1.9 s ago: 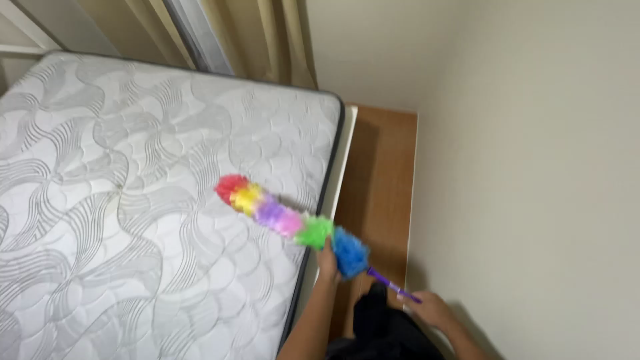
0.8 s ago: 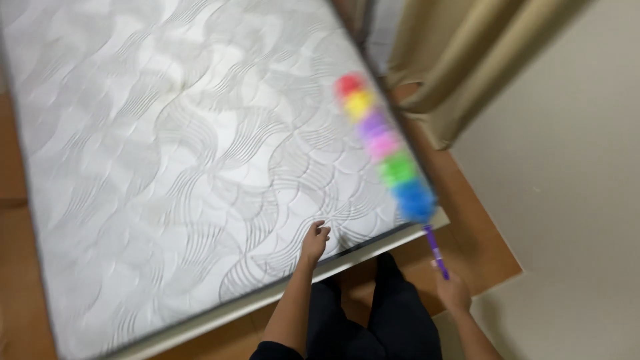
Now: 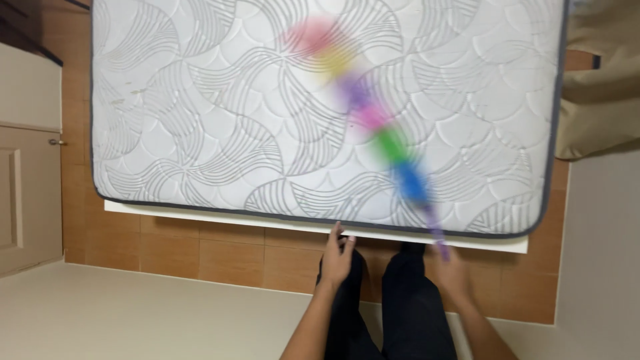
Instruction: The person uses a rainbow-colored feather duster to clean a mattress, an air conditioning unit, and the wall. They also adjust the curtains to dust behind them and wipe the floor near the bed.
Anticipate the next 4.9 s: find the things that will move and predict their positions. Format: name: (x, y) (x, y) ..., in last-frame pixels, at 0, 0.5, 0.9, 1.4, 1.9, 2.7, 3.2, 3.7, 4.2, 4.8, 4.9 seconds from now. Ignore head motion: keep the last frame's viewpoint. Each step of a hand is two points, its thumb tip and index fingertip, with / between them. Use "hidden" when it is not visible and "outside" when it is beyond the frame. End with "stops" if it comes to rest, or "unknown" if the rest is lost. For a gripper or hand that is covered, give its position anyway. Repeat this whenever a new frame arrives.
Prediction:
rainbow feather duster with purple handle: (383, 133) (189, 170) (175, 222) (401, 68) (65, 266) (533, 201) (548, 203) (535, 194) (601, 225) (436, 219) (427, 221)
left hand: (348, 235)/(335, 220) (239, 243)/(238, 240) (244, 232)/(253, 235) (226, 199)/(220, 191) (107, 247)/(126, 246) (225, 186)/(229, 179) (385, 254)/(380, 239) (573, 222)/(567, 232) (602, 243)/(595, 236) (425, 215)/(422, 210) (421, 218)/(416, 213)
right hand: (436, 246)/(438, 250) (276, 228)/(286, 227) (286, 268)/(297, 268) (353, 160)/(346, 170) (132, 244)/(153, 238) (403, 255)/(392, 267) (462, 304)/(452, 304) outside outside (626, 232)/(618, 219) (607, 196)/(599, 183)

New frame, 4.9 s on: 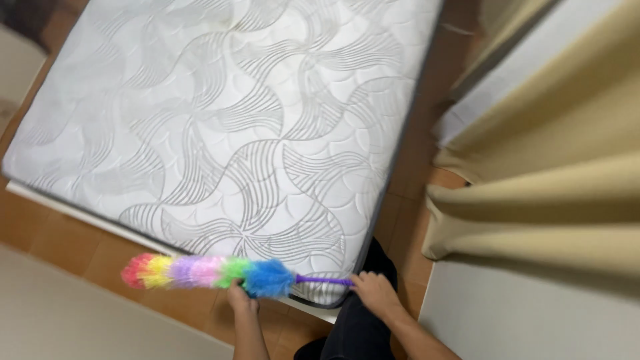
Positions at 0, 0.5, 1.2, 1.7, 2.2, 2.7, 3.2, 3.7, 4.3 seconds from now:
rainbow feather duster with purple handle: (226, 272) (466, 27) (339, 33) outside outside outside outside outside outside
left hand: (241, 271)/(243, 266) (302, 182)/(301, 179) (374, 132)/(368, 136) (362, 59)/(358, 67) outside/(339, 8) outside outside/(269, 13) outside/(270, 17) outside/(278, 9)
right hand: (351, 288)/(352, 277) (438, 121)/(445, 133) (431, 54)/(440, 58) outside outside outside outside outside outside

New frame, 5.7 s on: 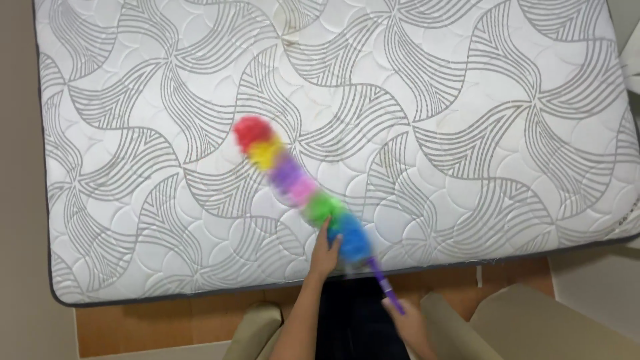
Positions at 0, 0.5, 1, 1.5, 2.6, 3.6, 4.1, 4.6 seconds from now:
rainbow feather duster with purple handle: (314, 202) (430, 159) (150, 224) (126, 188) outside outside outside outside
left hand: (341, 236)/(329, 216) (235, 268)/(217, 265) (111, 310)/(119, 304) (104, 294)/(99, 291) outside outside outside outside
right hand: (388, 301)/(391, 310) (375, 259)/(370, 278) (235, 296)/(257, 292) (189, 274)/(207, 273) outside outside outside outside

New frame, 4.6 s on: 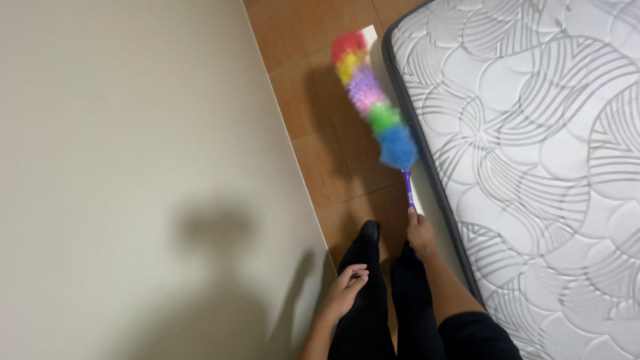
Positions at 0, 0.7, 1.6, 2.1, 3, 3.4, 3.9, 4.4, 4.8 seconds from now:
rainbow feather duster with purple handle: (380, 112) (417, 177) outside outside outside outside outside (466, 279) outside
left hand: (365, 277)/(366, 267) (396, 252)/(396, 244) outside outside outside outside outside (473, 331)/(460, 322) (388, 231)/(384, 233)
right hand: (407, 210)/(409, 219) (439, 282)/(439, 293) outside outside outside outside outside outside (622, 249)/(606, 247)

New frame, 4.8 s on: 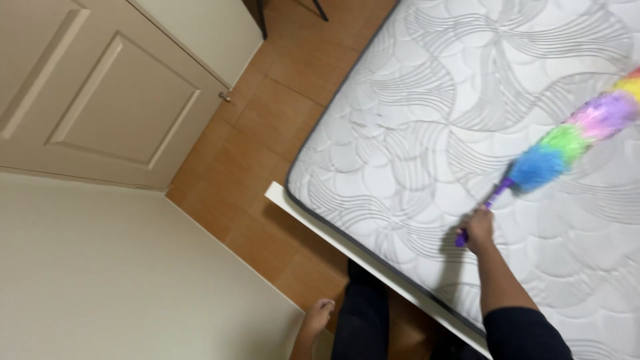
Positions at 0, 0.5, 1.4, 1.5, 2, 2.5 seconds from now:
rainbow feather duster with purple handle: (575, 135) (267, 243) (398, 167) (335, 158) (514, 243) outside
left hand: (336, 298)/(336, 301) (283, 242)/(291, 255) (337, 205)/(333, 218) (333, 200)/(329, 214) (512, 265)/(488, 290) outside
right hand: (482, 203)/(475, 207) (367, 288)/(377, 282) (394, 286)/(392, 305) (383, 272)/(389, 292) outside outside

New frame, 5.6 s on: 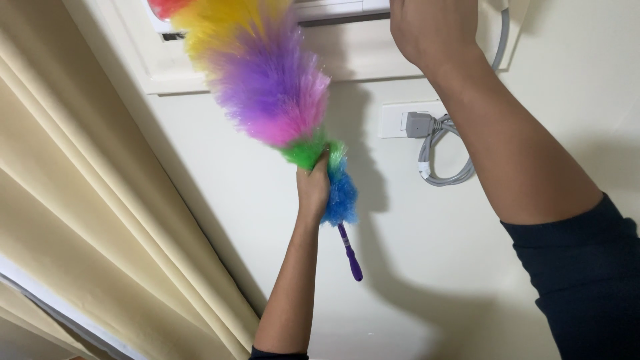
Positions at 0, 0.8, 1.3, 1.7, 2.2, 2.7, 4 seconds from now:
rainbow feather duster with purple handle: (300, 143) (304, 143) (294, 151) (306, 158) (309, 162) (309, 164) (309, 174)
left hand: (325, 151)/(330, 147) (328, 154)/(334, 152) (318, 161)/(324, 160) (328, 166)/(334, 164) (330, 171)/(336, 168) (330, 172)/(335, 169) (330, 183)/(334, 178)

